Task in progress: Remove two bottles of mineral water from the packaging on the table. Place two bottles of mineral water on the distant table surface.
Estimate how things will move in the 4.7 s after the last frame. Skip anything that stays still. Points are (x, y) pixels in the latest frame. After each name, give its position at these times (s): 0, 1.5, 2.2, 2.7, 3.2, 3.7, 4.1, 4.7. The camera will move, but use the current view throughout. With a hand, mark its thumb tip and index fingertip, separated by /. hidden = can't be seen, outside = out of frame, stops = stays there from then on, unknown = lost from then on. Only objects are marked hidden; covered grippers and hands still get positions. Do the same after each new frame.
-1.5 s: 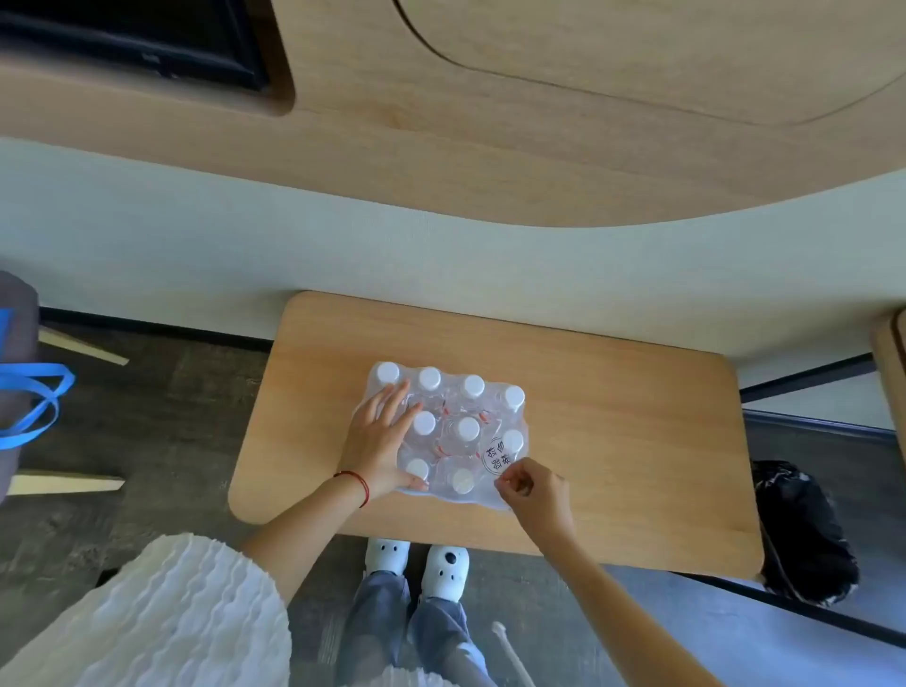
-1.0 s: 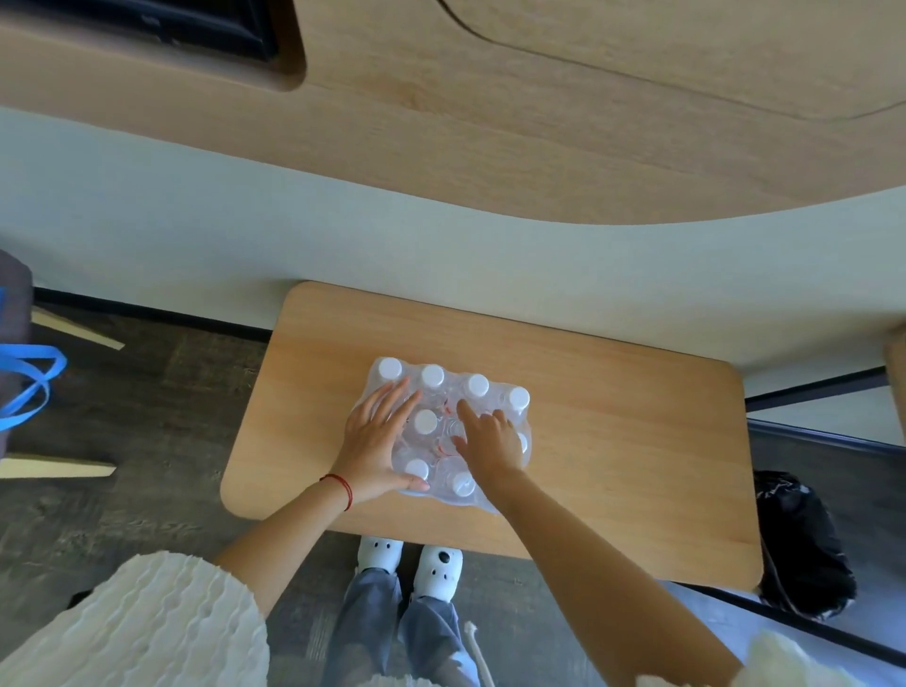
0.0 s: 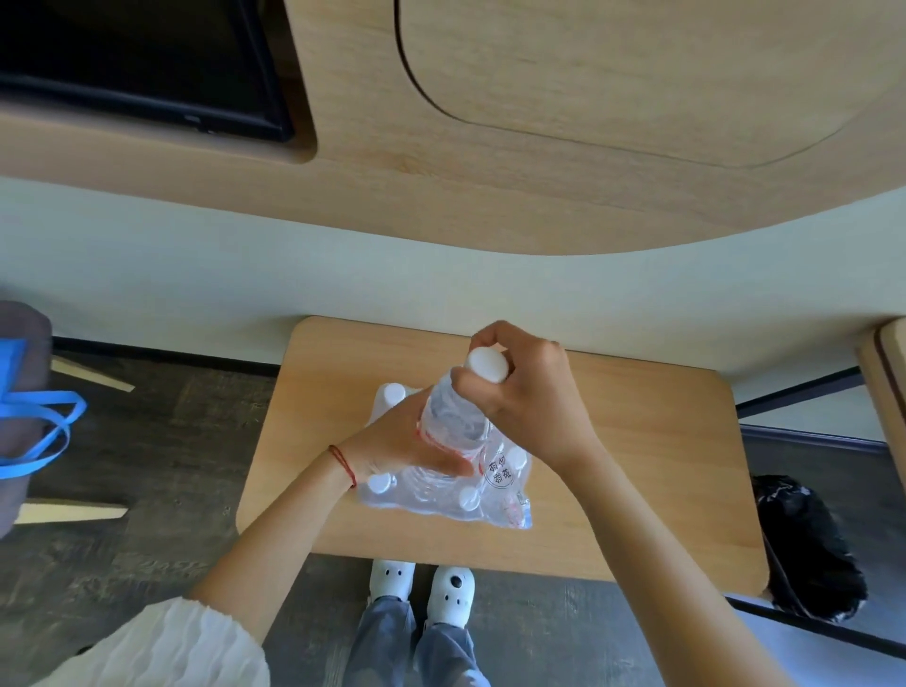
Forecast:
clear water bottle with white cap and red label: (456, 419) (444, 381) outside outside outside outside outside outside
clear water bottle with white cap and red label: hidden (573, 408) outside outside outside outside outside outside
left hand: (478, 474)/(485, 408) (480, 404)/(485, 357) outside outside outside outside outside outside
right hand: (453, 375)/(474, 362) (649, 292)/(599, 313) outside unknown

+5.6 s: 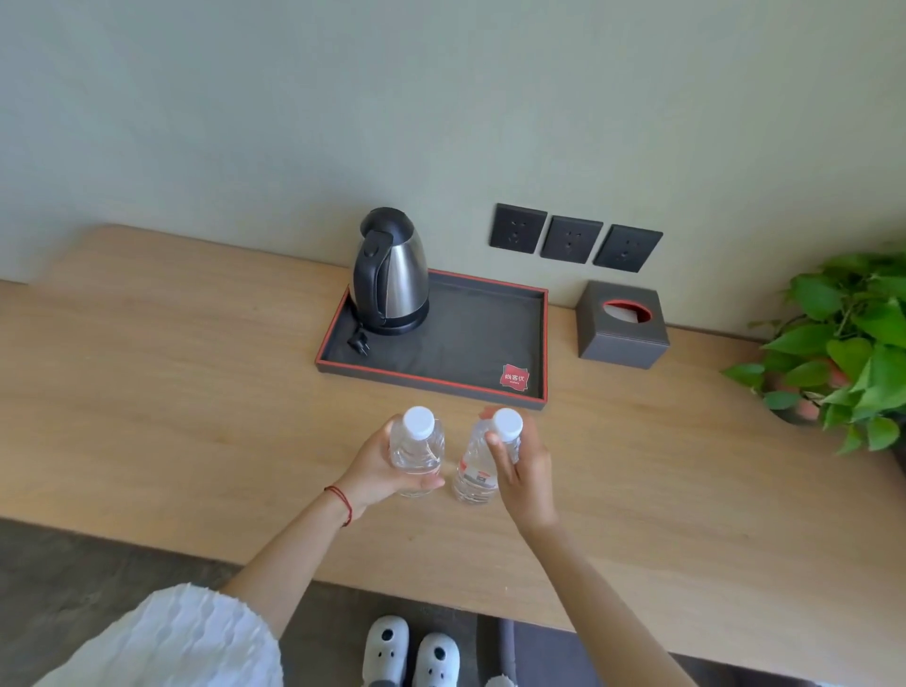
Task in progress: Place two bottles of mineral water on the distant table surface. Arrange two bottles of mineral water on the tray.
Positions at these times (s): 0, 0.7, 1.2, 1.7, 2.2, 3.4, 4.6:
clear water bottle with white cap and red label: (416, 453) (415, 457) (417, 452) (417, 443) (419, 440) (465, 274) (480, 261)
clear water bottle with white cap and red label: (487, 459) (483, 462) (507, 392) (520, 278) (513, 269) stops
left hand: (444, 486)/(428, 435) (460, 440)/(451, 434) (448, 430)/(440, 435) (444, 430)/(436, 427) (442, 431)/(437, 424) (486, 246)/(475, 241) (493, 238)/(483, 219)
right hand: (488, 427)/(486, 419) (479, 424)/(515, 417) (516, 347)/(537, 340) (529, 242)/(533, 232) (523, 228)/(522, 219) (537, 227)/(535, 219) (526, 227)/(521, 216)

